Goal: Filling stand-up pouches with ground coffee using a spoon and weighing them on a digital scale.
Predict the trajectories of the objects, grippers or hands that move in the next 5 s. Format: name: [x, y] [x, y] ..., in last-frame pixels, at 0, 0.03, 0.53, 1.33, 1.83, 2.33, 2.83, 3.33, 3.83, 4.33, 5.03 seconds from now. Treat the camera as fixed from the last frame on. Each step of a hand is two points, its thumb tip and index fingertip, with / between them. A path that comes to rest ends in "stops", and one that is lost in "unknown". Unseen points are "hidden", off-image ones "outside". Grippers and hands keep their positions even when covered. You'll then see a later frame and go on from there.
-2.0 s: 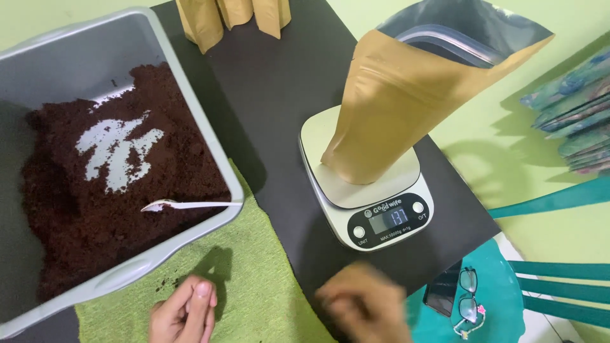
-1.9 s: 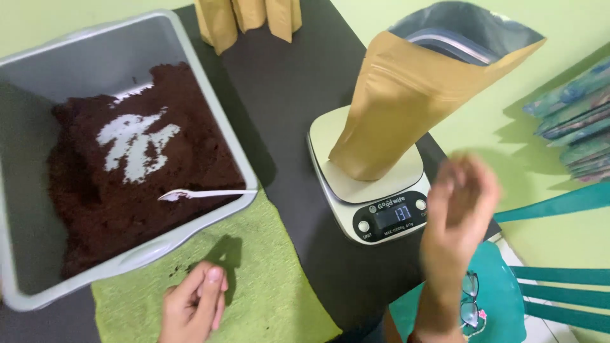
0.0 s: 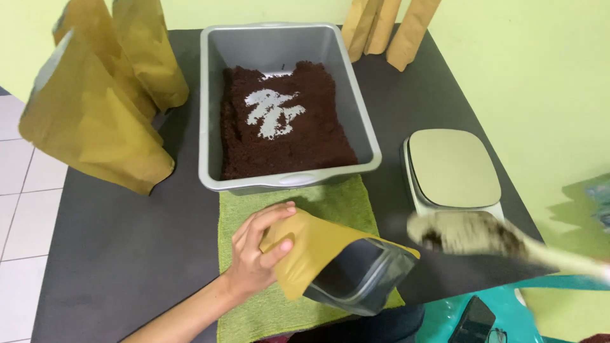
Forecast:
brown kraft stand-up pouch: [329, 255] [327, 256] [324, 252] [316, 229] [298, 201] [297, 204] [314, 201] [331, 213] [489, 214] [535, 125] [532, 125]
white plastic spoon: hidden hidden [363, 266] [402, 225] [444, 130] [376, 141] [375, 151] [373, 161] stops
left hand: [314, 244]/[290, 238] [314, 243]/[291, 240] [317, 254]/[301, 247] [316, 255]/[280, 224] [308, 241]/[253, 201] [305, 240]/[255, 200] [339, 256]/[279, 201] [289, 233]/[296, 239] [323, 248]/[337, 223] [308, 234]/[318, 239] [311, 238]/[318, 244]

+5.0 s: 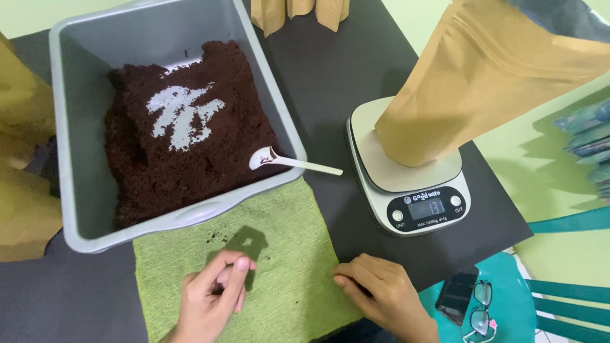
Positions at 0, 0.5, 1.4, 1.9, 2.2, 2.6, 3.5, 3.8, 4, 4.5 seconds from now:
brown kraft stand-up pouch: [481, 81] [481, 81] [479, 81] [418, 232] [230, 255] [238, 250] [285, 256] [282, 278] [281, 277] [266, 271]
left hand: [243, 267]/[255, 270] [241, 257]/[255, 264] [231, 271]/[248, 272] outside/[215, 298] outside/[180, 283] [163, 340]/[163, 288] [251, 286]/[254, 279] [270, 305]/[252, 246] [268, 299]/[256, 259] [254, 291]/[249, 263]
right hand: [338, 277]/[335, 274] [340, 268]/[340, 265] [500, 119]/[511, 120] [412, 262]/[440, 239] [284, 273]/[282, 257] [302, 262]/[295, 236] [290, 257]/[280, 245] [265, 294]/[246, 257] [270, 293]/[254, 269] [260, 284]/[241, 263]

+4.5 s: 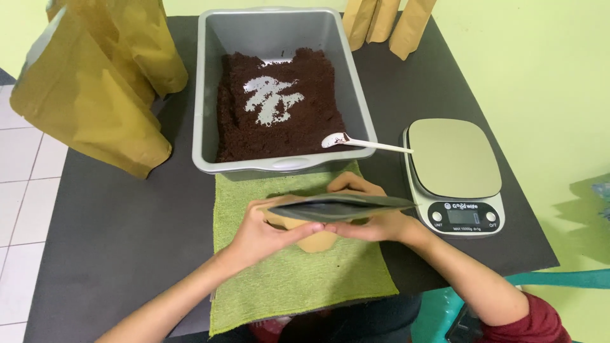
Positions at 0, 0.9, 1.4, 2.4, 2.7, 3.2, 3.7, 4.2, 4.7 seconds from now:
brown kraft stand-up pouch: [329, 217] [326, 204] [331, 211] [332, 206] [332, 206] [329, 207] [337, 214] [340, 217] [337, 213]
left hand: [319, 227]/[318, 206] [330, 193]/[326, 186] [331, 198]/[330, 202] [306, 190]/[301, 193] [303, 189]/[301, 189] [292, 187]/[293, 191] [323, 206]/[327, 205] [342, 205]/[342, 203] [326, 200]/[324, 199]
right hand: [328, 221]/[316, 202] [341, 189]/[348, 180] [340, 196]/[347, 195] [370, 183]/[371, 186] [374, 187]/[370, 188] [386, 187]/[373, 185] [351, 204]/[352, 204] [353, 200]/[353, 202] [366, 195]/[364, 196]

